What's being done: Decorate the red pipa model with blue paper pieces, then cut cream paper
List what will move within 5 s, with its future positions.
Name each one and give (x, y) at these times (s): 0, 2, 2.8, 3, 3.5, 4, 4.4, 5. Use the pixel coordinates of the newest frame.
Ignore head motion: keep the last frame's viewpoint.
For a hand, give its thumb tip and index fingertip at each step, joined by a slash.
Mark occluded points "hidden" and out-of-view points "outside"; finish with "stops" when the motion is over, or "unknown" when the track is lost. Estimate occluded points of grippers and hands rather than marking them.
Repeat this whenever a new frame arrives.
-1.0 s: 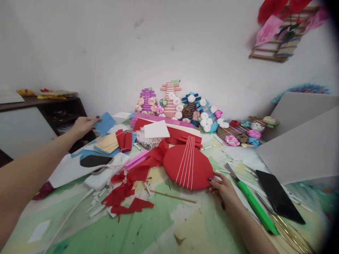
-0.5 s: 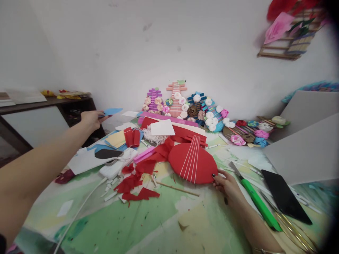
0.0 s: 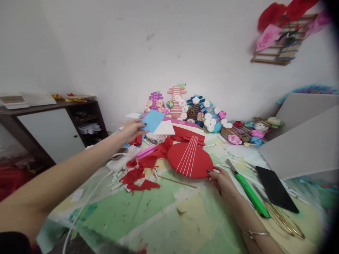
blue paper sheet: (153, 121) (186, 150) (191, 162) (191, 167) (195, 171) (200, 175) (193, 154) (192, 155)
red pipa model: (190, 159) (181, 180) stops
gold-handled scissors: (274, 210) (251, 172) (219, 181) (220, 180) (221, 180) (225, 179) (212, 183) (199, 191)
left hand: (147, 126)/(144, 121) (185, 157)/(180, 155) (181, 161)/(181, 155) (181, 163)/(182, 157) (185, 166)/(185, 160) (186, 166)/(188, 167) (183, 158)/(179, 154) (184, 158)/(179, 159)
right hand: (207, 172)/(210, 167) (243, 171)/(243, 166) (212, 175)/(211, 178) (213, 174)/(211, 176) (212, 176)/(212, 176) (216, 175)/(216, 170) (204, 176)/(206, 182) (190, 187)/(194, 192)

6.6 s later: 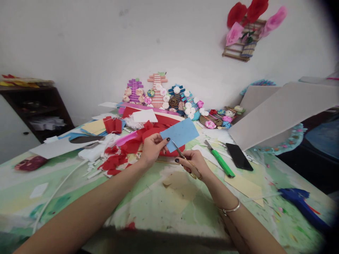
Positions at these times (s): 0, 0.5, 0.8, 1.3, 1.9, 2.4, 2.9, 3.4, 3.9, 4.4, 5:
blue paper sheet: (180, 134) (179, 134) (178, 135) (176, 128) (171, 129) (172, 132) (171, 132) (171, 133) (169, 134) (166, 135) (162, 132)
left hand: (172, 139)/(168, 141) (172, 139)/(167, 141) (172, 139)/(168, 141) (166, 138)/(164, 138) (176, 144)/(174, 141) (179, 148)/(177, 145) (178, 148)/(176, 146) (177, 148)/(176, 147) (178, 147)/(175, 144) (176, 145)/(173, 142) (172, 142)/(167, 138)

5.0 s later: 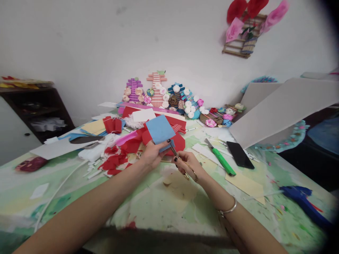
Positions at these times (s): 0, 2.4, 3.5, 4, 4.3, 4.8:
blue paper sheet: (160, 131) (176, 142) stops
gold-handled scissors: (180, 159) (217, 153) (187, 161) stops
right hand: (172, 158)/(176, 163) (204, 142)/(203, 144) (176, 161)/(178, 165) (175, 162)/(177, 165) (175, 161)/(177, 165) (174, 164)/(177, 165)

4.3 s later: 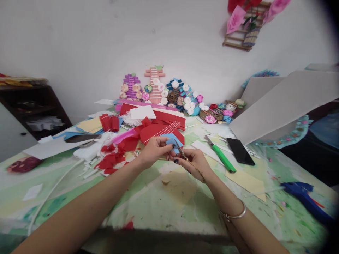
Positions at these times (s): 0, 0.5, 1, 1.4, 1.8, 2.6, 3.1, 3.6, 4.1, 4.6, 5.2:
gold-handled scissors: (186, 158) (185, 158) (185, 159) (189, 156) (192, 154) (192, 155) (187, 158) stops
small blue paper cutout: (173, 145) (173, 145) (173, 145) (175, 147) (176, 153) (176, 148) stops
left hand: (178, 147)/(176, 149) (177, 148)/(175, 150) (177, 147)/(174, 150) (177, 144)/(174, 148) (181, 157)/(177, 159) (178, 151)/(177, 154) (176, 151)/(176, 154) (176, 151)/(177, 154) (175, 152)/(176, 155) (175, 153)/(174, 156) (175, 147)/(173, 152)
right hand: (174, 159)/(176, 163) (173, 163)/(176, 163) (172, 163)/(177, 164) (177, 154)/(180, 159) (183, 147)/(183, 152) (181, 154)/(181, 156) (175, 160)/(176, 162) (175, 161)/(176, 163) (174, 163)/(176, 164) (174, 165)/(177, 166) (175, 158)/(179, 162)

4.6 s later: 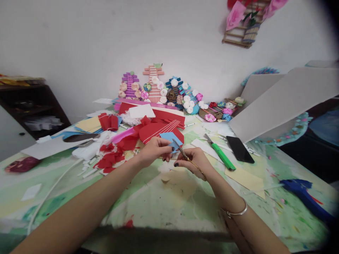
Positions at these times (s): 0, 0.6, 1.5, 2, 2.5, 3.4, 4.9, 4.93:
gold-handled scissors: (186, 157) (186, 156) (200, 163) stops
small blue paper cutout: (174, 145) (175, 146) (175, 145) (179, 146) (180, 148) (180, 149) (178, 153) (178, 153)
left hand: (174, 151)/(173, 155) (174, 146)/(172, 151) (176, 141)/(184, 140) (183, 150)/(186, 143) (178, 151)/(175, 148) (182, 151)/(178, 151) (178, 155)/(171, 153) (179, 156)/(172, 153)
right hand: (173, 163)/(177, 164) (174, 157)/(179, 160) (188, 147)/(187, 144) (186, 150)/(182, 150) (183, 150)/(183, 149) (182, 149)/(185, 151) (183, 156)/(178, 151) (183, 157)/(179, 151)

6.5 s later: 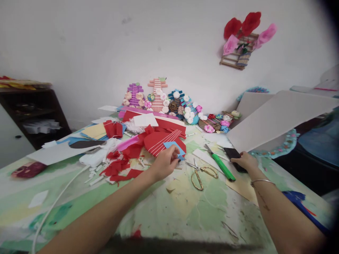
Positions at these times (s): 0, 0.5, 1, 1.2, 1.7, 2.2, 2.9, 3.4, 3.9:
gold-handled scissors: (199, 171) (199, 171) (199, 171) (199, 171) (199, 171) (199, 171) (208, 174) (211, 161) (198, 171)
left hand: (178, 160)/(179, 156) (176, 161)/(177, 159) (185, 159)/(177, 154) (185, 158)/(178, 154) (180, 157)/(170, 155) (177, 153)/(175, 153) (178, 156)/(175, 148) (177, 150)/(169, 147) (183, 155)/(179, 153)
right hand: (232, 160)/(239, 158) (183, 155)/(182, 167) (184, 160)/(183, 168) (185, 161)/(181, 166) (195, 171)/(199, 169) (197, 174)/(201, 172) (203, 177)/(203, 166) (197, 162)/(197, 155) (181, 165)/(186, 167)

